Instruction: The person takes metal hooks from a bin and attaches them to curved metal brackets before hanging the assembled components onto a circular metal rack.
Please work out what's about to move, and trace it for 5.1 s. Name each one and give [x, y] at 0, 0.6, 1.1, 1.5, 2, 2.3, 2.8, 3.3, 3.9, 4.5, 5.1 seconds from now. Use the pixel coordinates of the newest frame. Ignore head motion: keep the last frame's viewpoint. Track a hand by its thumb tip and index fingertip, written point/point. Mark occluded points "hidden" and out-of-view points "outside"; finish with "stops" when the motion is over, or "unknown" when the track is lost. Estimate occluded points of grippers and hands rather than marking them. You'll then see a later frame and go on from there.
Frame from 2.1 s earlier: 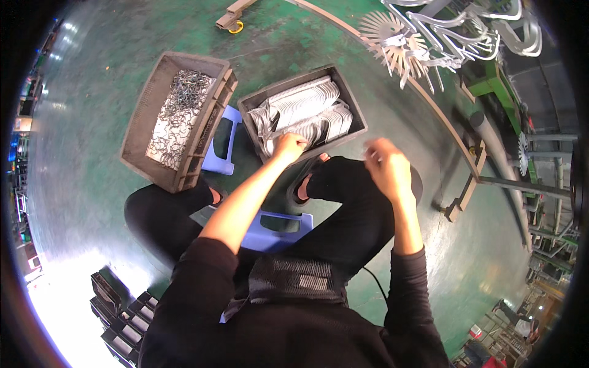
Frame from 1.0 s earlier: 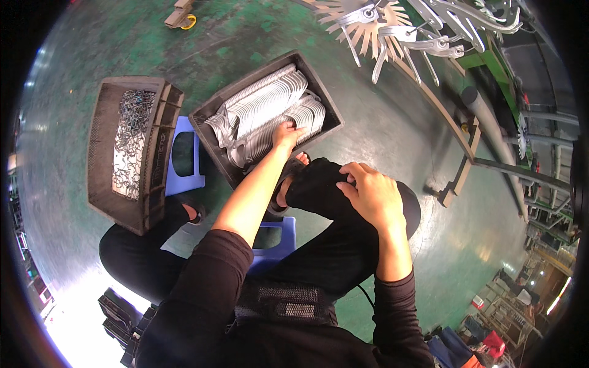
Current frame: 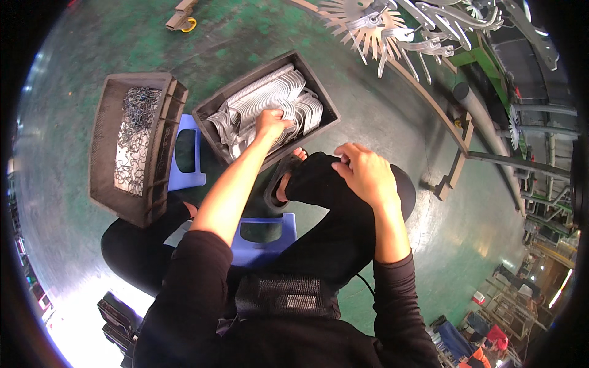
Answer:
bunch of curved metal brackets: [265, 123] [205, 202] [162, 227] [164, 235] [153, 238] [151, 236] [153, 233] [155, 223] [157, 225] [149, 235] [154, 232]
small metal S-hook: hidden hidden hidden hidden hidden hidden hidden [143, 132] [132, 183] [121, 138] hidden
left hand: [290, 123]/[280, 113] [218, 220]/[211, 201] [182, 246]/[184, 239] [179, 257]/[179, 246] [171, 264]/[169, 249] [170, 261]/[167, 246] [171, 258]/[168, 243] [173, 245]/[168, 238] [169, 240]/[163, 228] [160, 252]/[157, 242] [170, 248]/[158, 235]
right hand: [338, 167]/[343, 155] [202, 194]/[208, 190] [162, 230]/[168, 223] [152, 121]/[152, 120] [155, 129]/[155, 128] [160, 132]/[163, 122] [156, 127]/[157, 121] [144, 138]/[148, 130] [129, 177]/[133, 173] [121, 131]/[117, 128] [170, 116]/[171, 110]

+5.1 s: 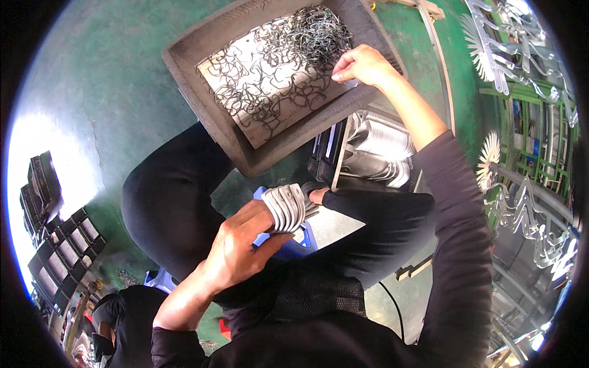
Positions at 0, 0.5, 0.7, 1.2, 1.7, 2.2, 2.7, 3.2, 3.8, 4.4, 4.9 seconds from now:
bunch of curved metal brackets: [287, 208] [293, 215] [293, 215] [289, 210] [282, 206] [311, 244] [304, 252] [302, 232] [125, 158] [107, 74] [105, 83]
tangled clump of metal hooks: [318, 36] [318, 36] [318, 36] [318, 36] [318, 36] [318, 36] [318, 36] [318, 36] [318, 36] [308, 35] [293, 39]
small metal S-hook: hidden hidden [296, 82] [328, 67] [355, 183] [358, 233] [402, 234] [365, 237] [261, 109] [209, 45] [200, 52]
left hand: [286, 236]/[290, 215] [288, 245]/[290, 221] [287, 246]/[290, 223] [286, 240]/[286, 219] [286, 232]/[281, 216] [307, 258]/[309, 247] [299, 251]/[301, 232] [309, 255]/[307, 225] [161, 194]/[129, 148] [121, 88]/[108, 69] [112, 99]/[102, 77]
right hand: [337, 79]/[338, 73] [302, 80]/[308, 71] [300, 79]/[308, 69] [334, 61]/[334, 61] [367, 188]/[370, 168] [363, 242]/[374, 220] [404, 243]/[416, 230] [366, 241]/[379, 239] [263, 115]/[291, 103] [319, 56]/[311, 16] [316, 40]/[300, 16]

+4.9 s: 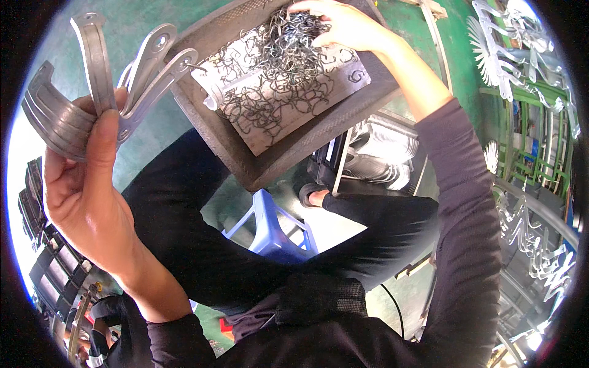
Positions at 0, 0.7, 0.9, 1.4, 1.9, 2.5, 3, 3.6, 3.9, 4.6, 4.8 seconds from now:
bunch of curved metal brackets: [94, 109] [96, 124] [97, 123] [139, 222] [318, 290] [310, 276] [296, 249] [341, 258] [365, 258] [333, 237] [333, 238]
small metal S-hook: [196, 67] [189, 83] [185, 87] hidden hidden hidden hidden hidden hidden hidden hidden
small metal S-hook: hidden hidden [341, 62] [404, 83] [404, 289] [380, 292] [383, 297] [374, 262] [367, 244] hidden hidden
left hand: [103, 127]/[89, 101] [98, 144]/[86, 115] [101, 146]/[89, 120] [201, 256]/[161, 214] [324, 304]/[321, 292] [312, 294]/[312, 277] [298, 262]/[301, 243] [332, 279]/[323, 273] [348, 281]/[345, 279] [313, 250]/[324, 241] [311, 253]/[324, 239]
right hand: [318, 44]/[302, 18] [355, 64]/[357, 66] [354, 72]/[355, 70] [417, 94]/[413, 64] [417, 293]/[430, 262] [378, 297]/[400, 281] [380, 301]/[404, 295] [372, 266]/[391, 266] [367, 246]/[383, 250] [342, 66]/[343, 62] [330, 67]/[332, 61]

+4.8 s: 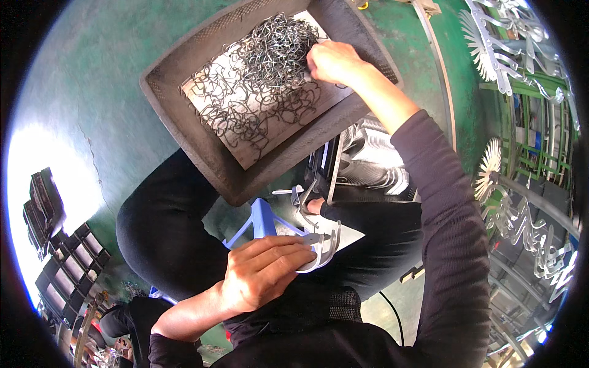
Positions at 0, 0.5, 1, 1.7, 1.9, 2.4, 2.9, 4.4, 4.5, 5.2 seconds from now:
bunch of curved metal brackets: [318, 250] [313, 249] [300, 246] [314, 284] [313, 284] [285, 305] [346, 309] [316, 261] [316, 261] [314, 257]
small metal S-hook: hidden [305, 79] [372, 174] [359, 274] [360, 284] [358, 308] [348, 281] [304, 232] stops
left hand: [297, 265]/[307, 252] [292, 264]/[302, 251] [289, 267]/[286, 257] [302, 296]/[301, 292] [303, 299]/[300, 291] [286, 320]/[287, 295] [330, 327]/[328, 323] [288, 277]/[304, 263] stops
right hand: [317, 73]/[319, 66] [315, 79]/[310, 74] [382, 179]/[373, 168] [364, 282]/[357, 273] [363, 292]/[357, 285] [357, 314]/[358, 311] [352, 284]/[357, 280] [316, 73]/[302, 72] [315, 72]/[301, 71] [325, 77]/[317, 76]

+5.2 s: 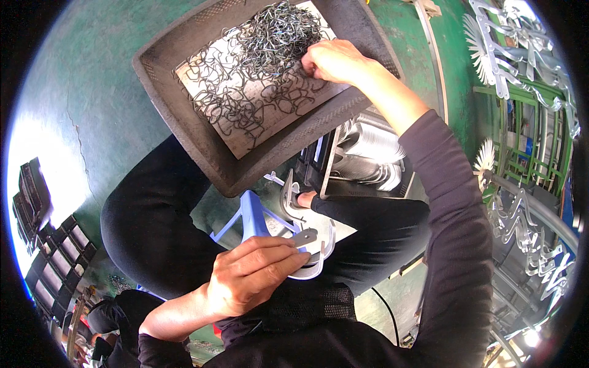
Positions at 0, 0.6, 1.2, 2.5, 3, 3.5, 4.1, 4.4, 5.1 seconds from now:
right hand: [325, 68]/[318, 67] [315, 66]/[308, 64] [319, 74]/[309, 73] [304, 83]/[304, 77] [323, 61]/[315, 57] [312, 62]/[299, 59] [314, 69]/[308, 63] [316, 86]/[319, 79] [361, 101]/[357, 88]

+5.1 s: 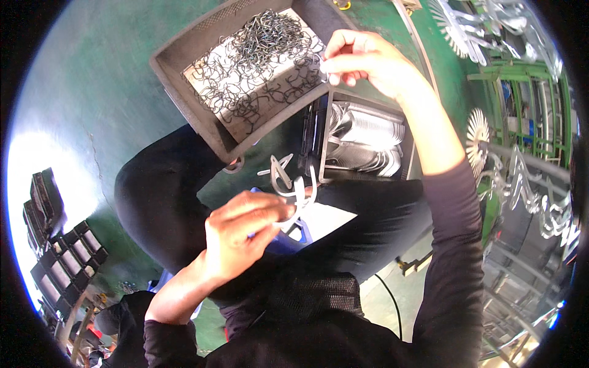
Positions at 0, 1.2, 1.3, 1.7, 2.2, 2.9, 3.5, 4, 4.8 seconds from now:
bunch of curved metal brackets: [297, 198] [298, 224] [321, 237] [368, 245] [395, 242] [382, 255] [373, 260] [380, 261] [386, 256]
small metal S-hook: [324, 68] [357, 251] [357, 245] [354, 232] [340, 229] [322, 223] [311, 225] [317, 227] hidden
small metal S-hook: hidden hidden hidden hidden hidden hidden hidden [254, 83] [292, 71]
left hand: [279, 219]/[286, 210] [278, 246]/[284, 225] [303, 257]/[307, 235] [339, 277]/[346, 257] [365, 266]/[368, 249] [334, 276]/[356, 261] [349, 274]/[346, 262] [328, 295]/[346, 267] [350, 277]/[351, 259]
right hand: [327, 68]/[324, 60] [362, 254]/[382, 247] [365, 248]/[384, 243] [352, 238]/[372, 235] [332, 58]/[331, 54] [307, 64]/[297, 62] [285, 65]/[273, 71] [268, 72]/[256, 78] [293, 72]/[294, 68]

